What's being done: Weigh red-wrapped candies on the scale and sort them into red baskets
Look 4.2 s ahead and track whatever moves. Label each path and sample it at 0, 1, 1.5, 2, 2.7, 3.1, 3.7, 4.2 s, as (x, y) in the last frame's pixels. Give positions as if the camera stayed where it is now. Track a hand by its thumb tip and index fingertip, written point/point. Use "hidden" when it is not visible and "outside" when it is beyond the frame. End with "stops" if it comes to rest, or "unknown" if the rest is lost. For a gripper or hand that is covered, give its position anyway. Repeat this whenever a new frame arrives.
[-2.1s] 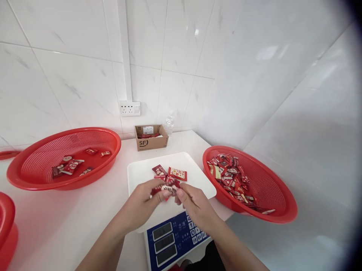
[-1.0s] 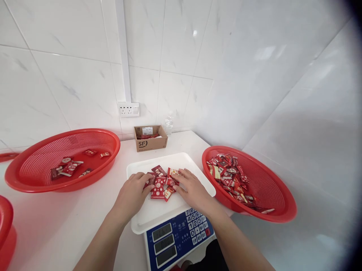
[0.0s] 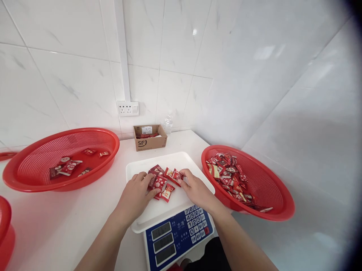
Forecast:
bright red candy packet: hidden hidden hidden (250, 169) (245, 169) (246, 168) (177, 167) (168, 169)
right hand: (180, 179)/(178, 176) (238, 202)/(224, 186) (245, 191)/(232, 180) (244, 175)/(243, 168) (243, 175)/(239, 165) (245, 170)/(239, 162) (181, 164)/(176, 164) (169, 166)/(162, 167)

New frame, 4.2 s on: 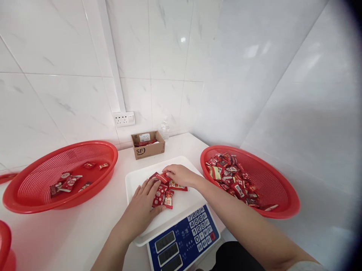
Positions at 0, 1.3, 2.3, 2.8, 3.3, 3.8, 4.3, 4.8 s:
cream floral candy packet with red ends: (178, 185) (182, 181) (184, 185) (184, 215) (183, 222) (185, 222) (181, 221) (182, 237)
left hand: (164, 203)/(162, 182) (165, 202)/(163, 182) (163, 197)/(164, 187) (178, 217)/(169, 230) (181, 222)/(171, 233) (179, 223)/(169, 235) (187, 231)/(181, 219) (186, 248)/(175, 253)
right hand: (168, 172)/(161, 174) (185, 184)/(178, 175) (182, 189)/(178, 180) (175, 229)/(175, 215) (175, 231)/(183, 231) (176, 230)/(180, 230) (179, 224)/(172, 218) (182, 231)/(192, 239)

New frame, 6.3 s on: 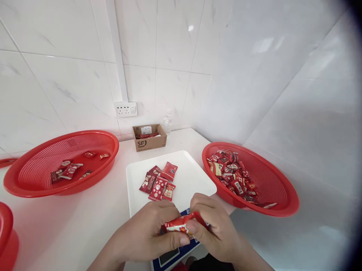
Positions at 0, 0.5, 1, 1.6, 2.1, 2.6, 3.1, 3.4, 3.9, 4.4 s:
cream floral candy packet with red ends: (183, 224) (181, 214) (180, 192) (179, 181) stops
maroon candy packet with white characters: (148, 184) (148, 184) hidden hidden (152, 185) (151, 185) (166, 202) (170, 214) (171, 223) (178, 217)
left hand: (192, 239)/(169, 236) (186, 221)/(177, 222) (166, 189)/(167, 188) (156, 192)/(156, 178) (151, 185)/(158, 181) (148, 187)/(155, 178) (165, 208)/(171, 193) (174, 227)/(172, 221) (180, 235)/(173, 234) (183, 221)/(164, 231)
right hand: (188, 223)/(198, 232) (187, 211)/(193, 224) (181, 197)/(178, 186) (180, 186)/(177, 175) (181, 185)/(177, 175) (182, 187)/(178, 177) (172, 209)/(174, 202) (172, 218)/(182, 226) (174, 218)/(187, 227) (182, 207)/(192, 220)

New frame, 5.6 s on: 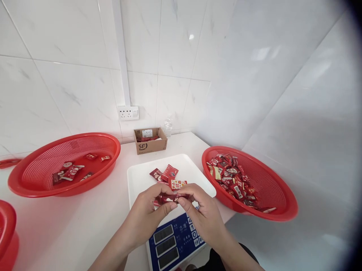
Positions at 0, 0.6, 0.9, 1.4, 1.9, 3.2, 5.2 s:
maroon candy packet with white characters: (171, 199) (175, 200) (171, 192) (177, 189) (178, 191) (148, 178) hidden
left hand: (176, 200)/(175, 198) (172, 194)/(170, 208) (165, 185)/(163, 199) (172, 189)/(177, 197) (171, 190)/(176, 192) (146, 175)/(146, 174) (134, 189)/(134, 179)
right hand: (181, 197)/(177, 195) (183, 194)/(180, 200) (179, 195)/(178, 203) (183, 193)/(181, 202) (184, 194)/(180, 191) (187, 190)/(184, 188) (224, 193)/(222, 183)

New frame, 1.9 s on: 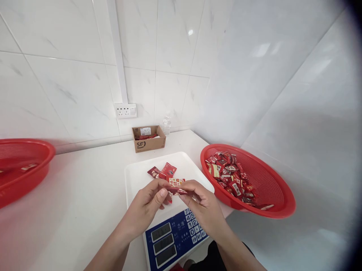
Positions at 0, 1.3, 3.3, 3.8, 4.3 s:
maroon candy packet with white characters: (174, 190) (145, 177) hidden hidden hidden
red plastic basket: hidden (22, 219) (22, 219) (75, 173) (73, 174)
left hand: (167, 189)/(172, 191) (142, 174)/(143, 173) (130, 188)/(131, 178) (66, 205)/(70, 192) (181, 206)/(179, 173)
right hand: (181, 193)/(177, 190) (184, 189)/(181, 187) (222, 191)/(220, 181) stops

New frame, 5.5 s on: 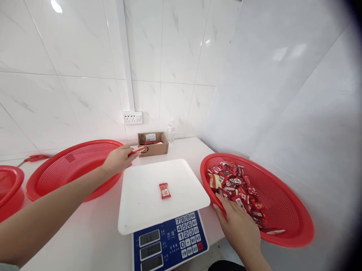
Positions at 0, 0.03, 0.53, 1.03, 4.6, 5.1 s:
cream floral candy packet with red ends: (137, 151) (135, 149) (108, 170) stops
handful of small red candies: hidden hidden hidden hidden (237, 173) (168, 186)
left hand: (139, 152)/(131, 159) (135, 151)/(127, 158) (123, 156)/(120, 155) (170, 198)/(170, 193) (135, 172)/(135, 165) (147, 183)/(150, 175)
right hand: (218, 205)/(217, 195) (218, 205)/(217, 195) (217, 205)/(217, 195) (218, 205)/(217, 195) (241, 172)/(233, 172) (174, 172)/(166, 172)

